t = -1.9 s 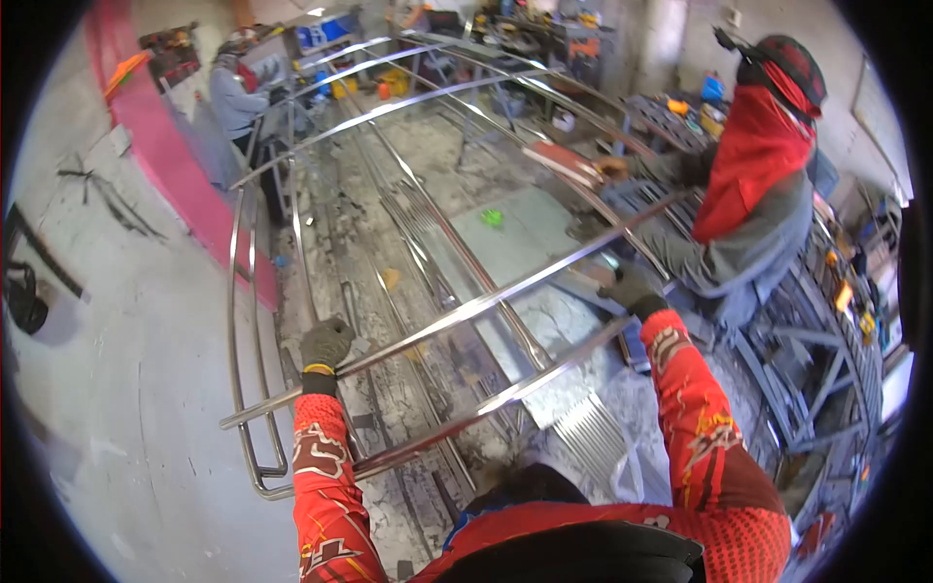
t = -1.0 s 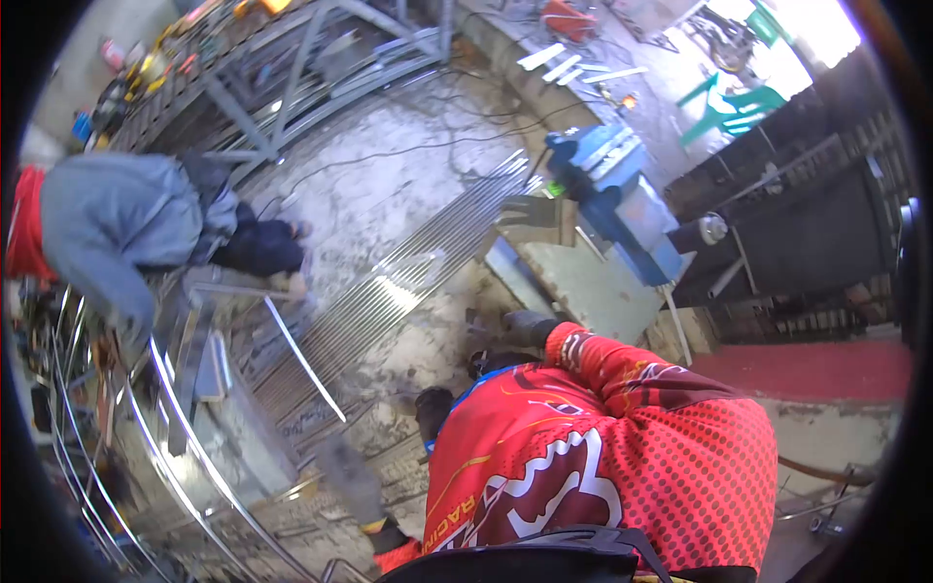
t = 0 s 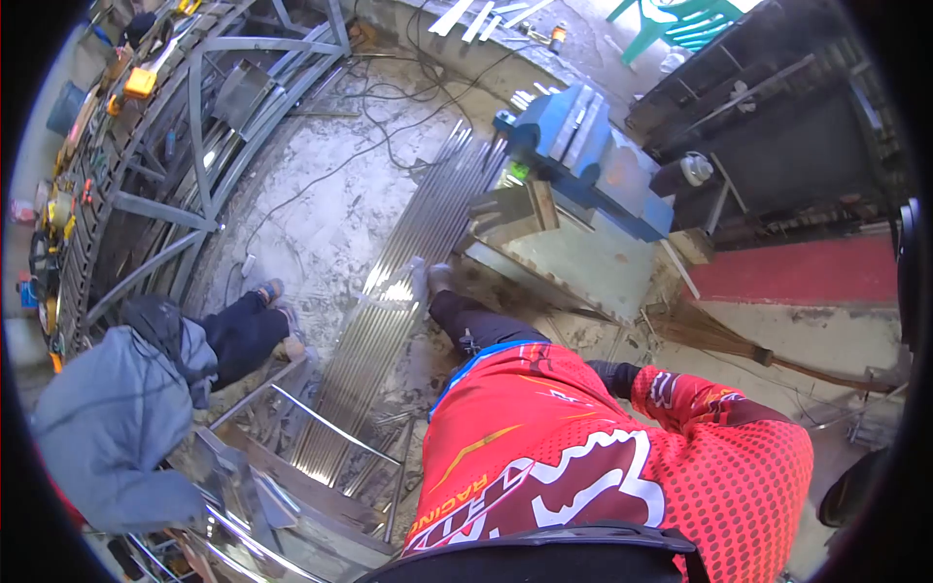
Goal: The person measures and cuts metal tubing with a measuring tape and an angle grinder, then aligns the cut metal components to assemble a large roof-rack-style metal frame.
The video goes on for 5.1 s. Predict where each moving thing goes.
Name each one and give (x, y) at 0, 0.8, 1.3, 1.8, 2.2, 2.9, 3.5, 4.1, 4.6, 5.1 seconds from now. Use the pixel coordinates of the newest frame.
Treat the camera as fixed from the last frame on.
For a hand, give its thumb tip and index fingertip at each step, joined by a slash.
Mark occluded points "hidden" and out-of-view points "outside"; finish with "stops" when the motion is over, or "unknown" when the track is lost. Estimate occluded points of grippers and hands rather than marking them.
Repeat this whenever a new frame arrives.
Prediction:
left hand: (427, 450)/(421, 453) (301, 228)/(306, 249) (301, 152)/(301, 156) (325, 73)/(326, 72) (333, 72)/(336, 74) (328, 41)/(321, 48) (348, 52)/(346, 63) (345, 125)/(343, 136) (294, 153)/(293, 158) (279, 161)/(276, 163)
right hand: (570, 394)/(560, 383) (459, 194)/(479, 222) (387, 111)/(405, 129) (430, 31)/(441, 42) (490, 64)/(490, 77) (476, 79)/(471, 85) (538, 50)/(540, 53) (407, 41)/(411, 45) (337, 35)/(342, 37) (299, 58)/(301, 58)

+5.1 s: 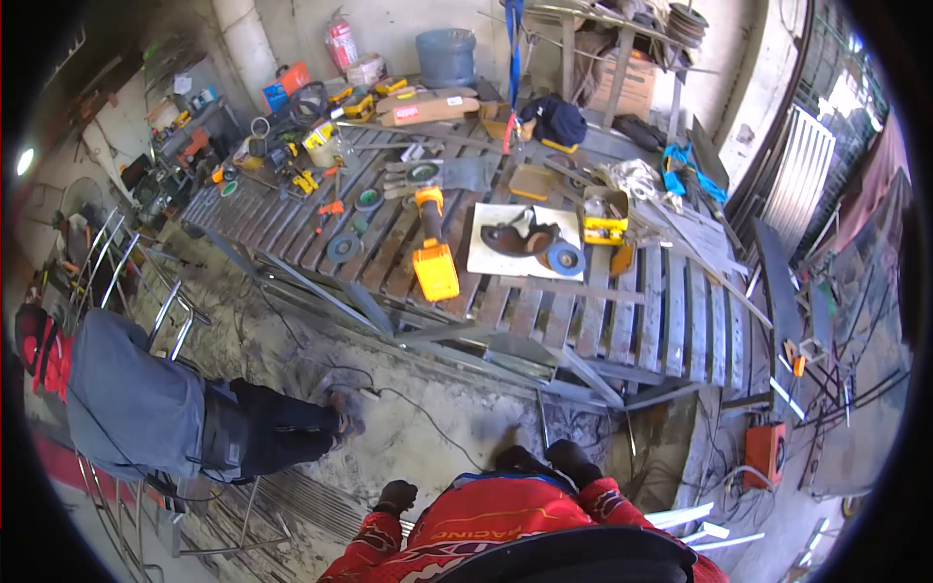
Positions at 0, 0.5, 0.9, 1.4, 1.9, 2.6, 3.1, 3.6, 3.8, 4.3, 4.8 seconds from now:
left hand: (412, 499)/(410, 496) (441, 363)/(440, 366) (372, 256)/(370, 256) (323, 205)/(324, 198) (329, 195)/(327, 189) (349, 191)/(352, 188) (349, 192)/(354, 189) (344, 213)/(345, 207) (353, 235)/(353, 228) (400, 319)/(398, 307) (400, 310)/(398, 300)
right hand: (549, 460)/(551, 460) (517, 343)/(514, 336) (489, 281)/(490, 278) (475, 275)/(481, 270) (489, 284)/(495, 279) (504, 305)/(516, 302) (490, 290)/(497, 286) (473, 275)/(482, 273) (472, 271)/(480, 269) (476, 290)/(473, 286) (455, 218)/(453, 214)

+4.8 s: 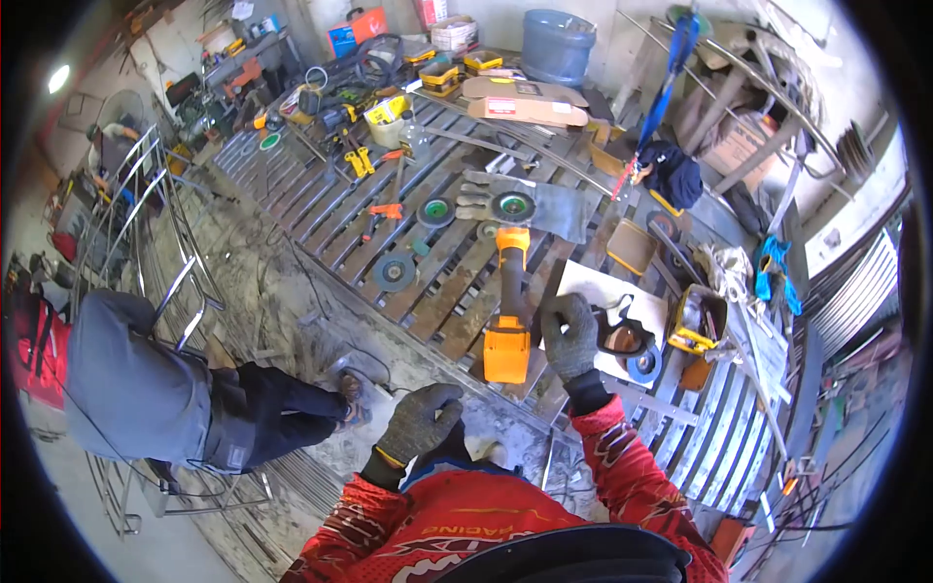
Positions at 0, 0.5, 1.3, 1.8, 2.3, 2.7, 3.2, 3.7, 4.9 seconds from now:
flat metal bar: (477, 143) (476, 142) (496, 99) (551, 338) (575, 459) (529, 448) (486, 435) (508, 525) (529, 572)
left hand: (456, 407)/(456, 392) (459, 326)/(461, 294) (455, 311)/(461, 281) (452, 344)/(473, 320) (542, 493)/(531, 487) (454, 445)/(456, 443) (467, 474)/(469, 472) (545, 572)/(543, 567) outside
right hand: (552, 312)/(551, 310) (518, 154)/(521, 147) (501, 77)/(511, 78) (669, 338)/(668, 325) (583, 564)/(593, 559) outside outside outside outside

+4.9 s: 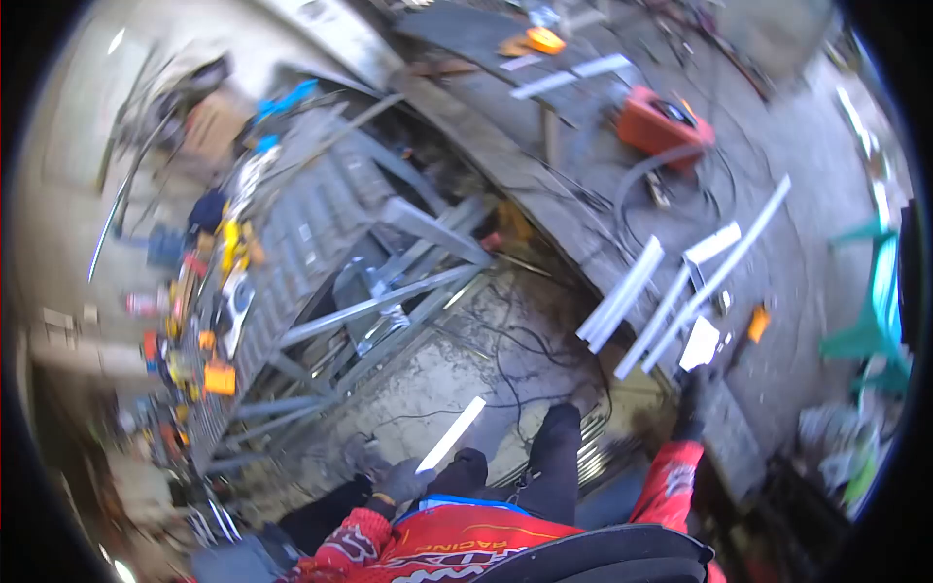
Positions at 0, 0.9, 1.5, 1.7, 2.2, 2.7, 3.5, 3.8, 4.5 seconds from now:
flat metal bar: (450, 436) (236, 481) (226, 452) (231, 425) (232, 425) (231, 419) (245, 432) (237, 455) (274, 320)
metal clamp with T-handle screws: (701, 345) (252, 505) (244, 480) (247, 459) (243, 436) (240, 449) (228, 478) (240, 465) (297, 378)
left hand: (433, 471)/(426, 475) (253, 503)/(253, 489) (243, 474)/(249, 472) (243, 456)/(252, 455) (243, 456)/(247, 450) (240, 461)/(245, 458) (244, 471)/(258, 456) (230, 475)/(241, 464) (265, 368)/(262, 356)
right hand: (699, 362)/(701, 360) (255, 514)/(261, 502) (244, 495)/(245, 474) (245, 475)/(251, 452) (241, 452)/(249, 435) (244, 473)/(244, 443) (240, 479)/(213, 470) (235, 476)/(247, 457) (295, 369)/(292, 383)

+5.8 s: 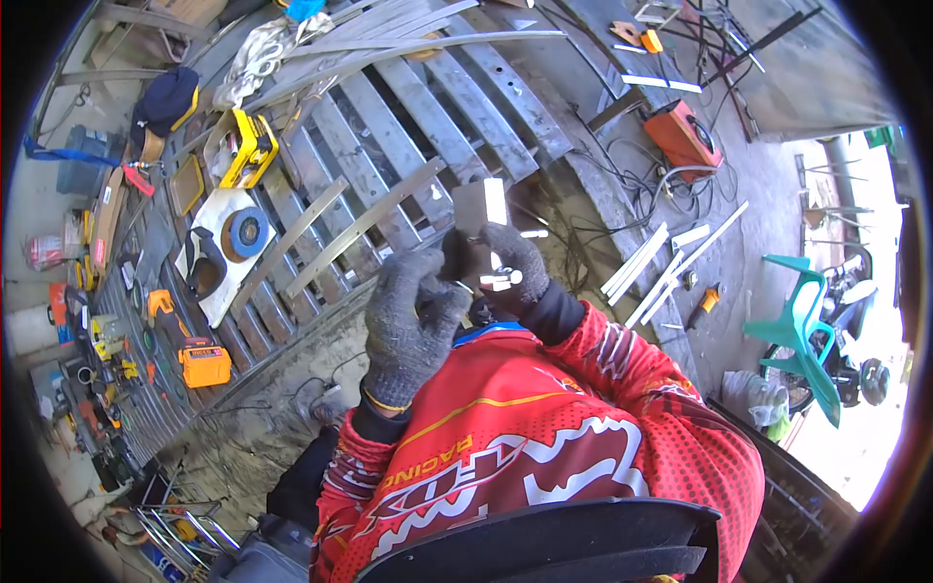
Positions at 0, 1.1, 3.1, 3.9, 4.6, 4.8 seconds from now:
metal clamp with T-handle screws: (483, 226) (480, 233) (403, 313) (369, 396) (356, 325) (341, 329)
left hand: (460, 289)/(435, 261) (469, 298)/(460, 294) (419, 377)/(397, 343) (377, 449)/(350, 421) (364, 361)/(330, 335) (347, 370)/(315, 344)
right hand: (496, 228)/(458, 227) (453, 260)/(493, 183) (378, 290)/(360, 264) (336, 364)/(318, 343) (326, 312)/(312, 304) (315, 318)/(301, 311)

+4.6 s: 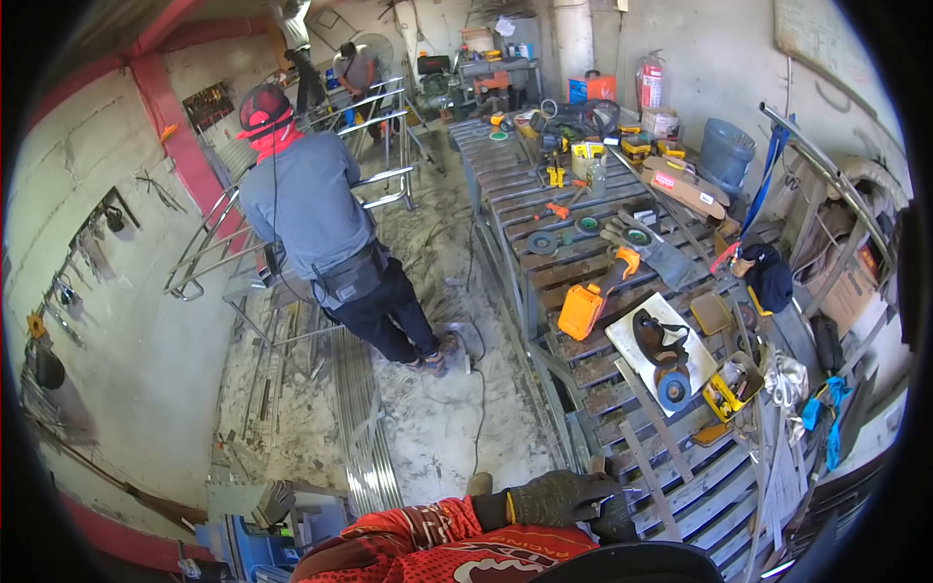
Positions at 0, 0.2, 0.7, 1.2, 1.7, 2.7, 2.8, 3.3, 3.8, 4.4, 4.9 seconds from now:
metal clamp with T-handle screws: (605, 496) (608, 485) (594, 467) (589, 469) (585, 471) (580, 475) (581, 475) (572, 473) (572, 472) (573, 470) (548, 483)
left hand: (594, 511)/(616, 487) (594, 500)/(616, 477) (580, 487)/(603, 463) (575, 487)/(597, 465) (568, 489)/(592, 467) (561, 494)/(585, 469) (561, 494)/(585, 469) (561, 493)/(584, 470) (561, 492)/(583, 470) (563, 492)/(586, 468) (547, 507)/(565, 474)
right hand: (612, 464)/(615, 446) (611, 455)/(613, 435) (596, 448)/(596, 430) (584, 443)/(582, 426) (573, 450)/(569, 432) (567, 459)/(557, 444) (566, 461)/(556, 446) unknown

